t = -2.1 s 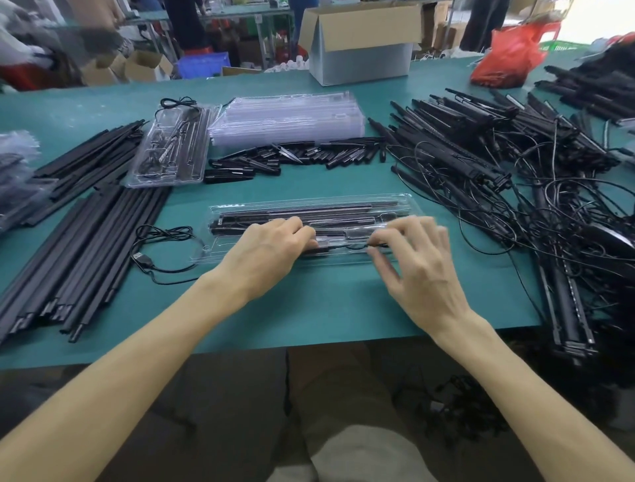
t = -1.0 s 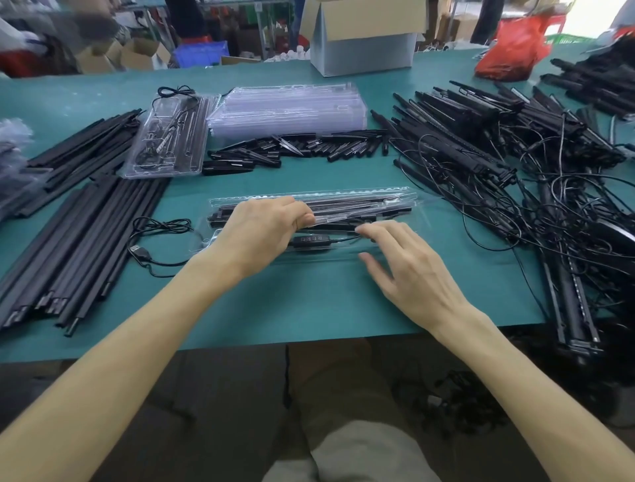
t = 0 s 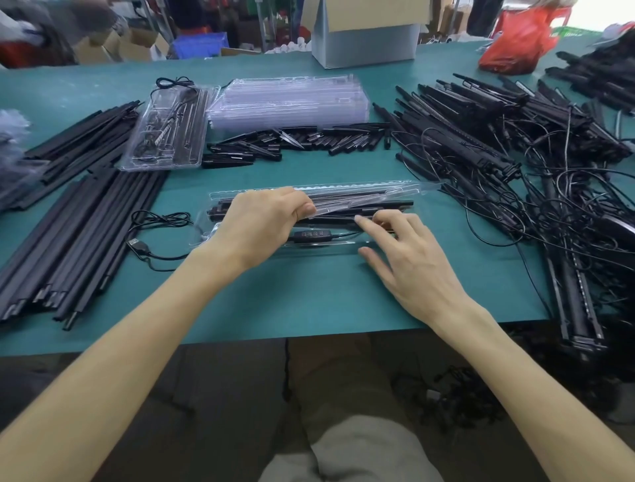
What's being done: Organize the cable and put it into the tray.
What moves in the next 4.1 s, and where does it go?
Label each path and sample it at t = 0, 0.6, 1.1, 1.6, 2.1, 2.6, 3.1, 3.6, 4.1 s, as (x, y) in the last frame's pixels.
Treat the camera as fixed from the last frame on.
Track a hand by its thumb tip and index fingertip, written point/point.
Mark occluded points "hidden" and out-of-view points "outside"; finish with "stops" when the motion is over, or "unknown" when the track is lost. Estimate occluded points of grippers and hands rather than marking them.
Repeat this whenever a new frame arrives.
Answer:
left hand: (310, 200)/(308, 206) (312, 202)/(309, 208) (314, 205)/(311, 210) (315, 209)/(311, 211) (319, 234)/(311, 224) (319, 235)/(309, 224) (318, 247)/(307, 221) (317, 243)/(308, 226) (314, 239)/(302, 227)
right hand: (367, 248)/(366, 218) (371, 245)/(373, 231) (372, 246)/(386, 214) (380, 252)/(383, 233) (383, 254)/(375, 232) (383, 256)/(376, 231) (387, 254)/(377, 228) (408, 249)/(401, 244) (422, 215)/(434, 228)

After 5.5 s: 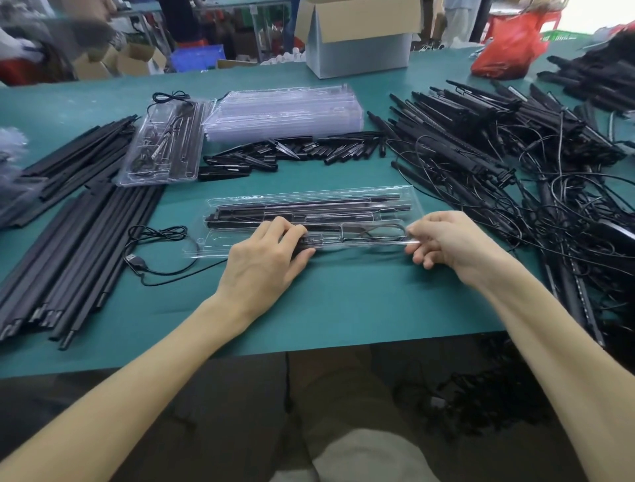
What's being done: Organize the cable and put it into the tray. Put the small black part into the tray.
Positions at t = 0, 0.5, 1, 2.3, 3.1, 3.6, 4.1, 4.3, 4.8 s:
left hand: (308, 247)/(298, 233) (309, 248)/(298, 232) (309, 247)/(299, 233) (287, 233)/(293, 230) (292, 223)/(298, 222) (293, 236)/(290, 234) (293, 235)/(293, 234) (293, 238)/(295, 234) (288, 226)/(290, 230)
right hand: (410, 231)/(410, 235) (410, 233)/(411, 233) (413, 227)/(408, 234) (417, 223)/(414, 229) (346, 221)/(331, 222) (341, 228)/(335, 232) stops

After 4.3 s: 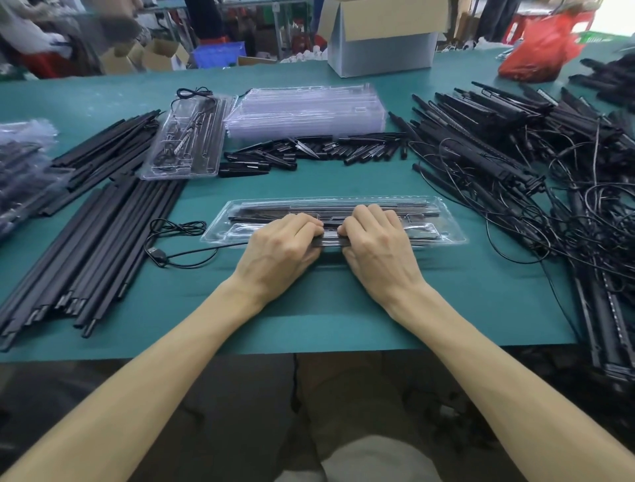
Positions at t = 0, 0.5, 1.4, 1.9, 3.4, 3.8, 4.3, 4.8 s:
clear plastic tray of black rods: (334, 224) (333, 223) (335, 220) (336, 219) (336, 217) (338, 217) (337, 218) (347, 221)
clear plastic lid: (334, 221) (333, 220) (335, 217) (336, 216) (337, 213) (338, 213) (337, 213) (347, 218)
left hand: (313, 238)/(314, 233) (308, 226)/(309, 230) (310, 220)/(314, 224) (317, 221)/(314, 224) (322, 221)/(319, 214) (325, 220)/(319, 214) (317, 228)/(318, 218) (261, 253)/(257, 232)
right hand: (357, 230)/(354, 238) (358, 232)/(352, 237) (360, 227)/(352, 229) (371, 228)/(355, 227) (359, 210)/(355, 221) (358, 211)/(358, 218) (362, 215)/(358, 222) (375, 235)/(371, 231)

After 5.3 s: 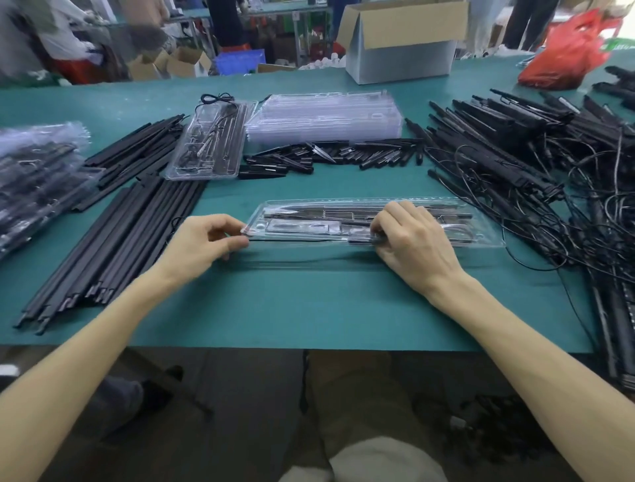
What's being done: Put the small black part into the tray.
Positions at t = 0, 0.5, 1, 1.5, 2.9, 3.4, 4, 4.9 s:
black USB cable with inline switch: (181, 227) (288, 243) (198, 230) (198, 230) (205, 236) (205, 235) stops
left hand: (245, 242)/(247, 235) (244, 235)/(242, 238) (265, 214)/(270, 208) (348, 242)/(348, 230) (338, 265)/(367, 235) (316, 257)/(337, 241) (343, 241)/(348, 225) (346, 220)/(345, 220)
right hand: (390, 242)/(383, 232) (388, 243)/(382, 234) (389, 246)/(383, 236) (360, 252)/(375, 236) (370, 224)/(375, 227) (369, 225)/(374, 228) (371, 227)/(376, 226) (387, 221)/(380, 219)

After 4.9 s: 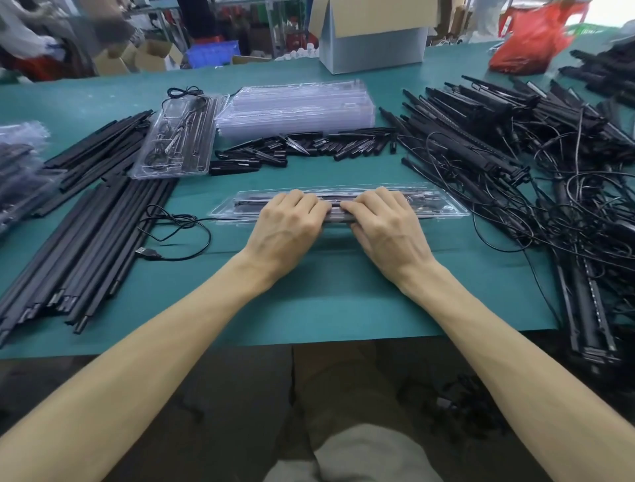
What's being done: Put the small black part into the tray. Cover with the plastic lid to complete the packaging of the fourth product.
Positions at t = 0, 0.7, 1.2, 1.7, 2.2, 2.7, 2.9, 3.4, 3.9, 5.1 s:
left hand: (318, 210)/(318, 211) (325, 208)/(324, 219) (320, 214)/(318, 225) (315, 207)/(317, 223) (313, 208)/(315, 222) (316, 215)/(317, 223) (316, 210)/(317, 223) (318, 193)/(313, 199) (317, 202)/(314, 203) (316, 202)/(315, 201)
right hand: (359, 209)/(353, 207) (362, 211)/(360, 220) (358, 214)/(357, 227) (357, 206)/(357, 220) (355, 206)/(355, 220) (358, 210)/(356, 221) (359, 211)/(358, 222) (353, 196)/(359, 198) (350, 200)/(357, 200) (354, 204)/(355, 203)

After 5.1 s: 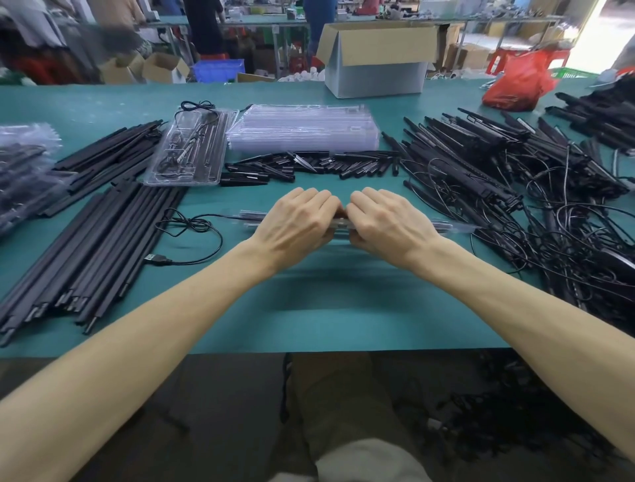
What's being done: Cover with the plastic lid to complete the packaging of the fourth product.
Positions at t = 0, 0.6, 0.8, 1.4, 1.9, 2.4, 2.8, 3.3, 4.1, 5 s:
clear plastic tray of black rods: (349, 225) (350, 227) (350, 227) (339, 229) (338, 235) (333, 230) (328, 228) (341, 216) (348, 214) (348, 205)
clear plastic lid: (349, 221) (350, 223) (350, 223) (339, 226) (338, 232) (333, 227) (328, 225) (341, 213) (348, 211) (348, 202)
black USB cable with inline switch: (188, 232) (188, 232) (188, 232) (188, 232) (188, 232) (188, 232) (188, 232) (188, 232) (188, 232) (231, 182)
left hand: (328, 218)/(325, 217) (327, 223)/(322, 218) (326, 228)/(322, 221) (330, 234)/(323, 226) (316, 247)/(320, 226) (295, 238)/(290, 202) (292, 238)/(294, 206) (288, 228)/(287, 198) (273, 222)/(246, 203) (223, 176)/(225, 185)
right hand: (362, 222)/(364, 222) (357, 221)/(363, 221) (357, 225)/(363, 224) (350, 231)/(356, 233) (350, 250)/(354, 239) (348, 251)/(363, 229) (378, 232)/(382, 228) (445, 199)/(428, 203) (434, 231)/(422, 227) (426, 232)/(413, 218)

